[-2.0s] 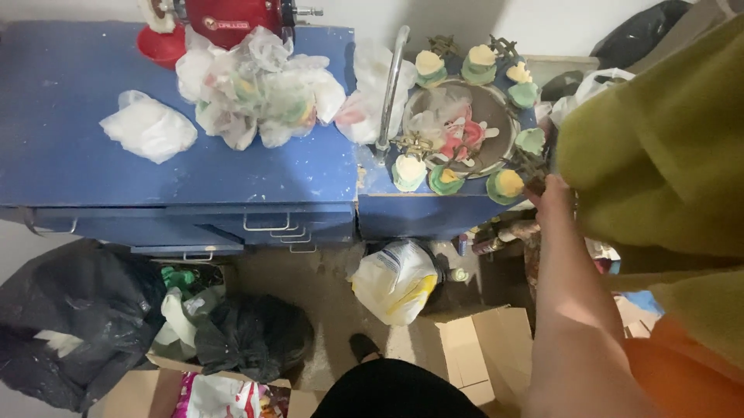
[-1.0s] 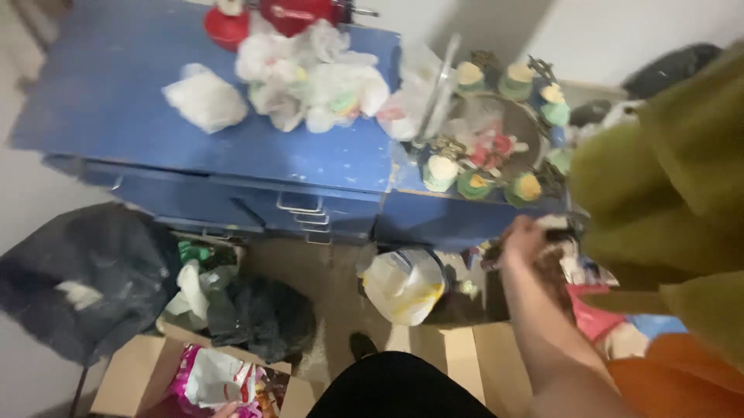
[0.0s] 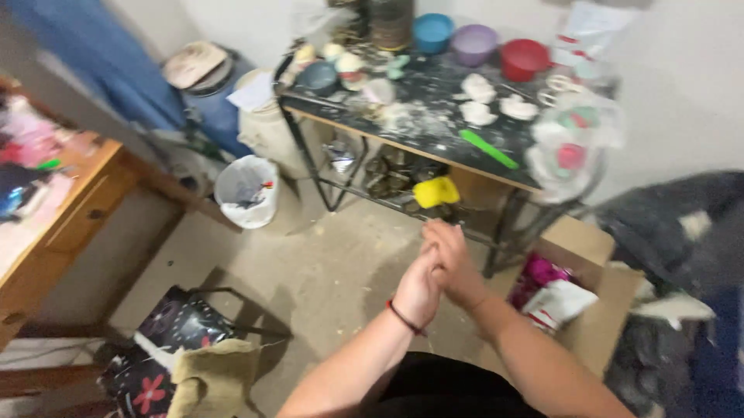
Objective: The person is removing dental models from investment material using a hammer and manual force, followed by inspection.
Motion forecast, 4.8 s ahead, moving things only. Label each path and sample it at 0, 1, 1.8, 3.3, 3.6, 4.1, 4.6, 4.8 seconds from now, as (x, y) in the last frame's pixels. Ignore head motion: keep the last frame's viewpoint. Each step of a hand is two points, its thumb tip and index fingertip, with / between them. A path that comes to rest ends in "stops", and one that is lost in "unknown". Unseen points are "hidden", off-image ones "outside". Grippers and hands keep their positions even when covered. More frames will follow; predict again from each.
upper denture model with pink palate: (350, 69) (350, 69) (350, 69) (390, 44) (381, 49) (369, 68) (328, 109) (312, 124)
lower denture model on cream plaster base: hidden hidden hidden (411, 77) (430, 102) (422, 115) stops
metal articulator half with hinge pin: hidden (367, 57) (367, 57) (409, 39) (409, 56) (395, 73) (366, 103) (323, 118)
brass articulator base frame: hidden hidden hidden (416, 41) (430, 67) (427, 88) stops
left hand: (435, 251)/(446, 236) (305, 138)/(300, 123) (305, 77)/(308, 74) (390, 33)/(400, 24) (386, 37)/(407, 43) (366, 45)/(392, 62) (353, 117)/(353, 106) (311, 135)/(311, 120)
right hand: (433, 261)/(428, 236) (424, 116)/(425, 122) (367, 75)/(364, 73) (424, 30)/(415, 49) (431, 51)/(430, 63) (438, 74)/(442, 72) (357, 97)/(365, 109) (311, 105)/(318, 115)

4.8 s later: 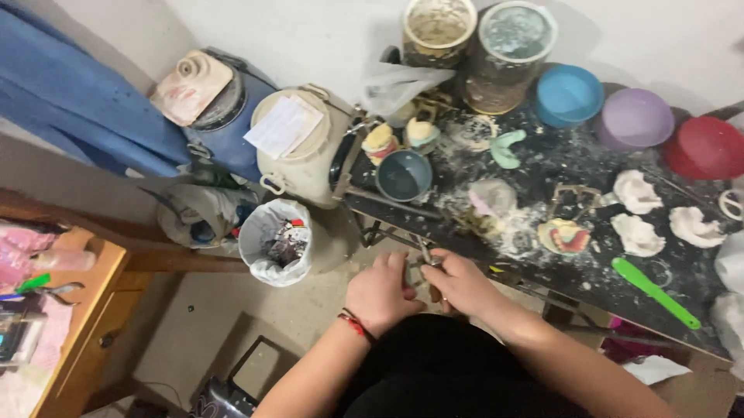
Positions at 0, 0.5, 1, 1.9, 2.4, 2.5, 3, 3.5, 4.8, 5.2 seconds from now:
metal hammer: (385, 201) (370, 203) (392, 263) outside outside outside outside outside outside outside
upper denture model with pink palate: (413, 276) (289, 318) (318, 296) outside outside outside hidden hidden outside outside
metal articulator half with hinge pin: (423, 258) (283, 297) (309, 276) outside outside outside outside hidden hidden hidden
left hand: (415, 299)/(404, 258) (296, 326)/(299, 297) (322, 310)/(331, 282) outside outside outside outside outside outside outside
right hand: (421, 268)/(421, 266) (413, 231)/(402, 206) (420, 295)/(420, 310) outside outside outside outside outside outside outside

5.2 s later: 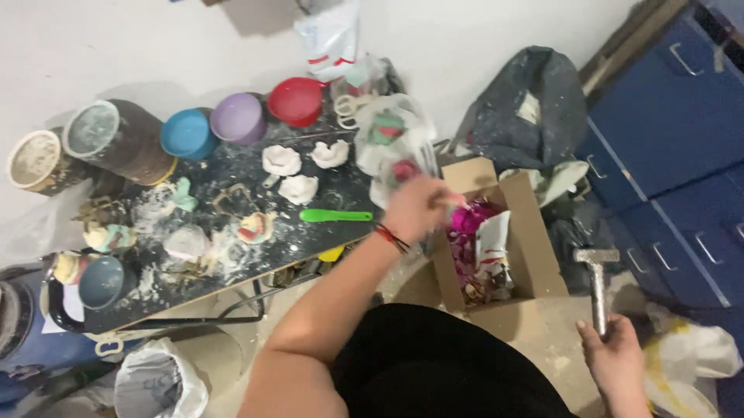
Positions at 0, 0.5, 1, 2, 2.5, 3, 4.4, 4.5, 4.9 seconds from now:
metal hammer: (598, 290) (516, 280) (520, 272) (524, 244) (586, 272) (725, 301) (733, 294) (706, 278) (684, 250)
upper denture model with pink palate: (451, 200) (295, 89) (295, 101) stops
lower denture model on cream plaster base: (255, 228) (255, 228) (255, 228) (249, 223) (469, 205) (546, 224) (566, 231) (568, 234) (555, 214)
brass articulator base frame: (232, 200) (232, 200) (232, 200) (244, 198) (479, 170) (578, 239) (603, 241) (608, 247) (605, 239)
left hand: (439, 205)/(453, 203) (282, 84)/(288, 81) (239, 121)/(233, 118) (271, 227)/(240, 223) (486, 227)/(475, 178) (538, 237)/(554, 209) (558, 254)/(582, 219) (563, 257)/(586, 218) (569, 245)/(566, 204)
right hand: (581, 324)/(597, 329) (500, 305)/(515, 311) (505, 301)/(520, 307) (527, 276)/(515, 276) (581, 302)/(570, 306) (674, 327)/(665, 321) (696, 322)/(670, 333) (649, 292)/(657, 305) (628, 252)/(639, 259)

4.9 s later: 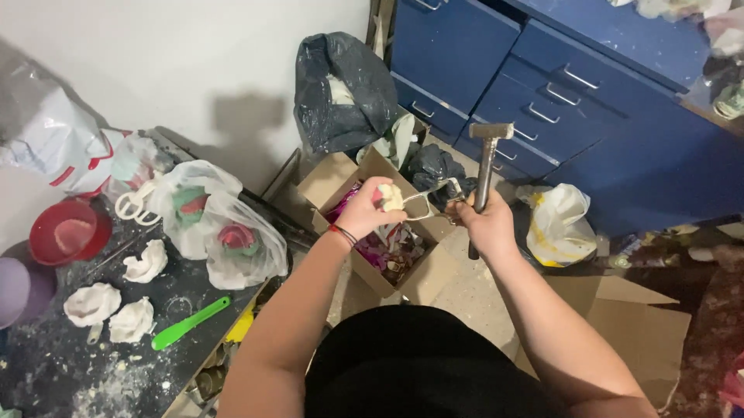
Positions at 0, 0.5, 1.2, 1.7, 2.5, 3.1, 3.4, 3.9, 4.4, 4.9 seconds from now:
metal hammer: (484, 180) (493, 169) (115, 348) (171, 338) (461, 232) (459, 222) (465, 224) (475, 214) (455, 224) (427, 205)
lower denture model on cream plaster base: (388, 199) (402, 223) outside outside (409, 220) (421, 211) (419, 214) (400, 224) (393, 222) (406, 231)
brass articulator base frame: (432, 200) (447, 207) (139, 403) (106, 401) stops
left hand: (410, 222)/(392, 184) (417, 251)/(403, 203) outside outside/(126, 397) (408, 237)/(400, 204) (425, 229)/(414, 201) (422, 230)/(410, 201) (393, 211)/(411, 208) (378, 201)/(406, 205) (400, 203)/(413, 217)
right hand: (451, 202)/(461, 204) (467, 201)/(477, 201) (140, 387)/(150, 375) (187, 368)/(199, 344) (468, 258)/(471, 254) (481, 251)/(480, 256) (482, 254)/(484, 256) (485, 243)/(473, 252) (469, 255)/(459, 259) (414, 234)/(422, 224)

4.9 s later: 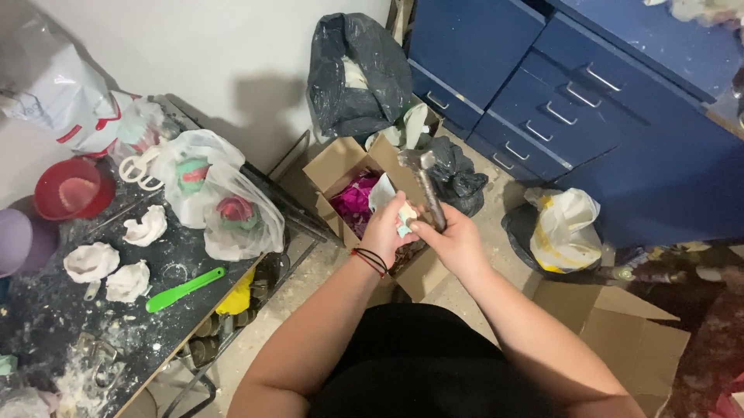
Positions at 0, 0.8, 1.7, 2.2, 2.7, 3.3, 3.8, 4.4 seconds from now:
metal hammer: (430, 195) (451, 214) (423, 223) (420, 221) (421, 226) (445, 206) (451, 204) (440, 221)
lower denture model on cream plaster base: (406, 219) (387, 207) (395, 213) (393, 213) (395, 217) (397, 216) (410, 213) (388, 212)
left hand: (403, 191)/(415, 207) (379, 185)/(394, 194) (393, 192)/(397, 200) (389, 190)/(395, 200) (391, 196)/(402, 198) (419, 242)/(405, 176) (402, 192)/(408, 187) (386, 184)/(390, 188)
right hand: (414, 223)/(422, 214) (452, 241)/(444, 250) (436, 248)/(438, 256) (433, 246)/(439, 251) (438, 253)/(439, 258) (415, 234)/(429, 231) (411, 229)/(435, 228) (432, 251)/(431, 263)

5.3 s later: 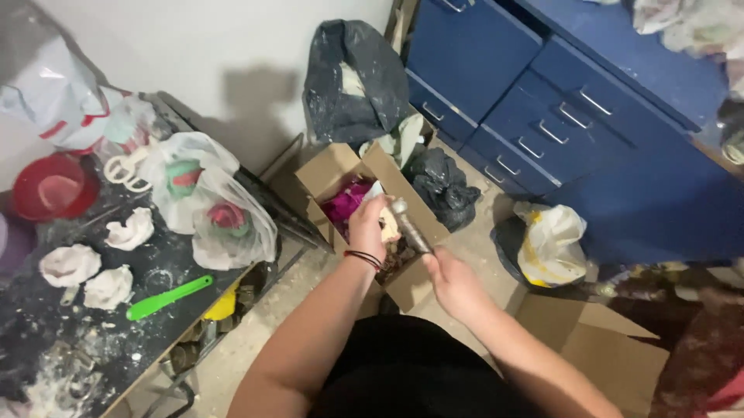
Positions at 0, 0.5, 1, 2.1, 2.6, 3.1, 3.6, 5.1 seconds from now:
metal hammer: (412, 231) (415, 231) (421, 235) (443, 227) (442, 220) (465, 242) (414, 234) (403, 233)
lower denture model on cream plaster base: (388, 223) (391, 224) (384, 218) (378, 214) (394, 234) (403, 222) (377, 210) (381, 221)
left hand: (387, 197)/(389, 201) (386, 196)/(388, 198) (375, 187)/(382, 196) (367, 182)/(382, 192) (384, 214)/(396, 186) (387, 193)/(405, 200) (364, 192)/(378, 189) (374, 194)/(376, 200)
right hand: (425, 258)/(426, 268) (429, 257)/(431, 266) (431, 263)/(433, 275) (428, 243)/(429, 258) (400, 249)/(423, 247) (413, 245)/(434, 257) (429, 261)/(421, 261) (425, 247)/(424, 254)

